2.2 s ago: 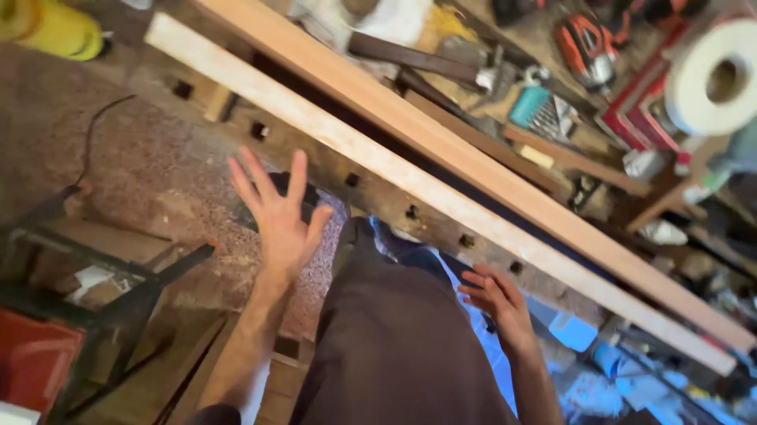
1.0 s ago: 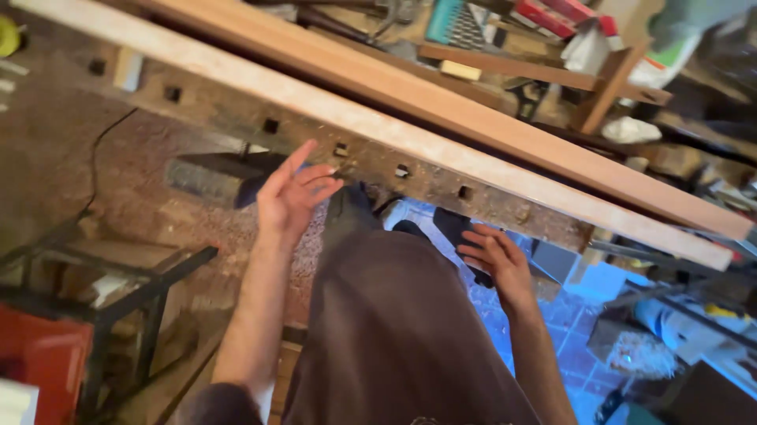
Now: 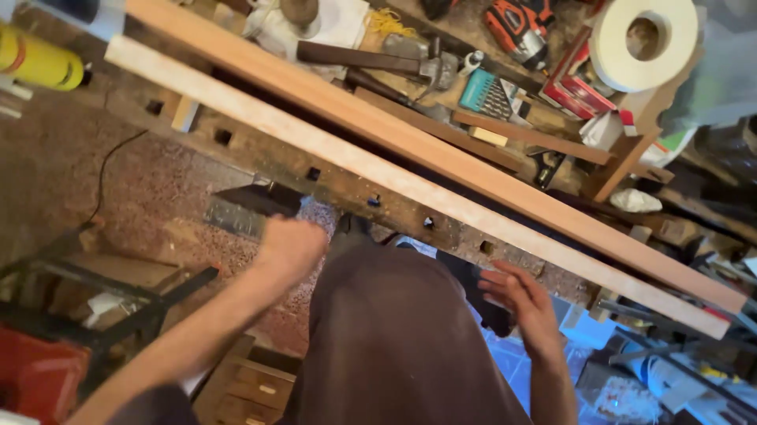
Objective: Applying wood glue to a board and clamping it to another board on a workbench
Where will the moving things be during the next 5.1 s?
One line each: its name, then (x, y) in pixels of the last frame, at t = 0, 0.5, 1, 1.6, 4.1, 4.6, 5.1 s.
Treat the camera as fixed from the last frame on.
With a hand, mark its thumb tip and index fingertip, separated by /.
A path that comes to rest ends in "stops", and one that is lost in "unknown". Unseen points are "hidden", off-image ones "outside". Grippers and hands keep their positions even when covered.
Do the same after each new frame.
long reddish wooden board: (432, 153) (415, 157) (390, 158) (413, 152) (516, 104) (433, 176) (449, 154)
left hand: (330, 255)/(305, 251) (249, 36)/(251, 14) (335, 57)/(323, 22) (369, 92)/(363, 66) (371, 104)/(314, 33) unknown
right hand: (509, 278)/(495, 265) (541, 210)/(556, 180) (523, 186)/(543, 180) (519, 172)/(556, 151) (643, 220)/(650, 211) (611, 250)/(576, 245) (599, 289)/(670, 275)

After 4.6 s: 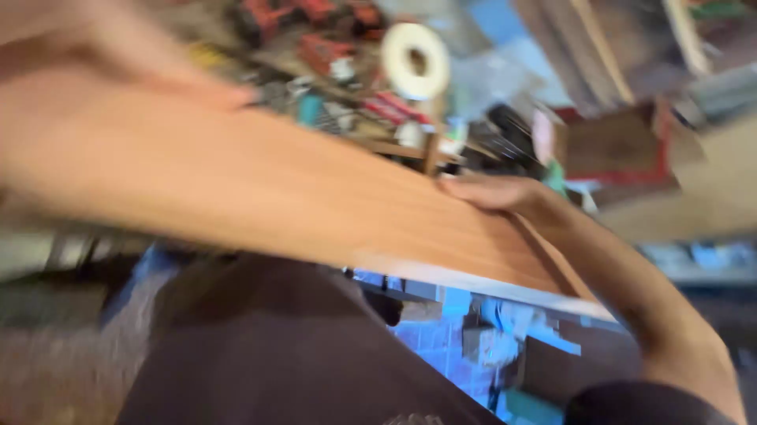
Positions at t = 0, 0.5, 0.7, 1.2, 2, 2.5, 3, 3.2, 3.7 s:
long reddish wooden board: (296, 195) (353, 160) (335, 169) (314, 184) (277, 175) (280, 177) (186, 158) (91, 156) (104, 166)
right hand: (449, 185)/(427, 197) (451, 208)/(485, 187) (429, 215)/(467, 195) (409, 224)/(444, 207) (393, 224)/(426, 209) (389, 223)/(419, 203) (396, 228)/(414, 202) (376, 233)/(399, 197) (373, 234)/(390, 200)

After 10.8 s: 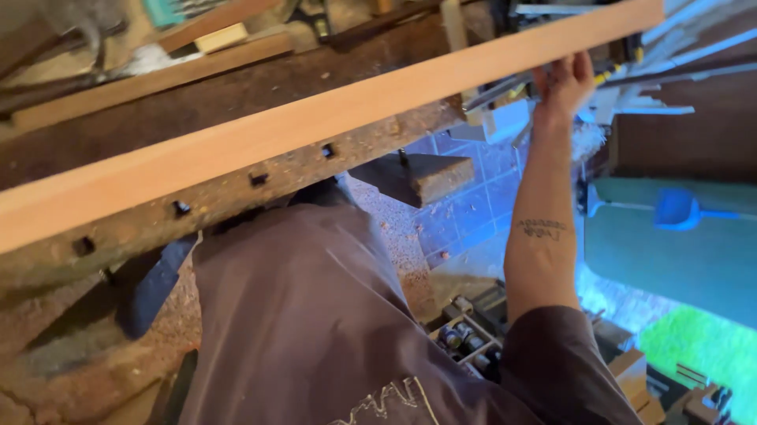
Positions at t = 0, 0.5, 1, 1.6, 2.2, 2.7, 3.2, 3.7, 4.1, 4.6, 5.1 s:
bar clamp with yellow and black handle: (532, 83) (532, 83) (532, 83) (532, 83) (552, 72) (562, 142) (495, 210) (414, 248) (366, 255) (292, 367) (319, 414)
right hand: (565, 51)/(568, 45) (613, 121)/(601, 126) (591, 197)/(578, 199) (644, 67)/(621, 80) (663, 65)/(652, 77) (696, 135)/(683, 137) (634, 221)/(625, 227) (570, 272)/(542, 261) (503, 346)/(484, 339) outside outside

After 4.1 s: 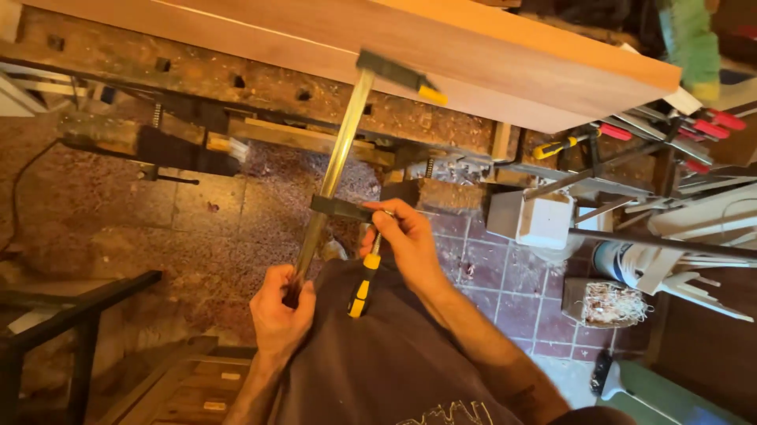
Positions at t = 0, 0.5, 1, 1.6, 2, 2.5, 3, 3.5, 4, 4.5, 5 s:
long reddish wooden board: (390, 29) (390, 29) (390, 29) (390, 29) (390, 29) (390, 29) (390, 29) outside outside outside outside
bar clamp with yellow and black handle: (329, 189) (200, 166) (193, 248) (136, 107) (132, 89) (150, 51) (144, 59) (160, 52) (155, 30) (164, 34) (239, 42)
left hand: (304, 284)/(294, 277) (221, 361)/(225, 324) (77, 251)/(118, 263) outside outside outside outside outside outside outside outside
right hand: (375, 214)/(364, 209) (256, 247)/(200, 165) (187, 154)/(178, 160) (126, 6)/(128, 19) outside outside outside outside outside outside outside

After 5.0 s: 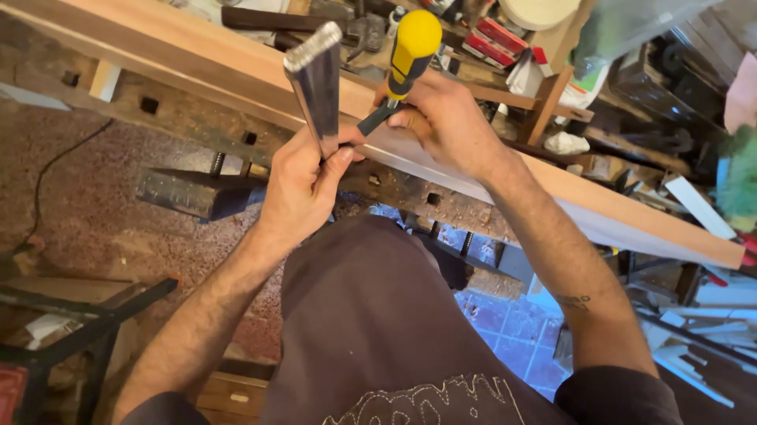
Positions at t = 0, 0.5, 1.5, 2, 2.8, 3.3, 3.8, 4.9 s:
long reddish wooden board: (396, 118) (392, 126) (379, 137) (379, 137) (379, 137) (375, 124) (384, 124) (375, 122)
bar clamp with yellow and black handle: (337, 142) (356, 146) (380, 153) (349, 150) (326, 119) (327, 112) stops
left hand: (346, 148)/(359, 141) (356, 163)/(365, 141) (361, 169)/(361, 157) (356, 154)/(342, 152) (343, 117)/(330, 116) (346, 116)/(329, 113) (351, 113)/(332, 108) (348, 111)/(332, 106)
right hand: (385, 121)/(378, 100) (391, 128)/(392, 101) (421, 107)/(419, 52) (418, 112)/(412, 58) (419, 105)/(416, 55) (374, 135)/(394, 100) (368, 157)/(407, 96) (367, 147)/(407, 125)

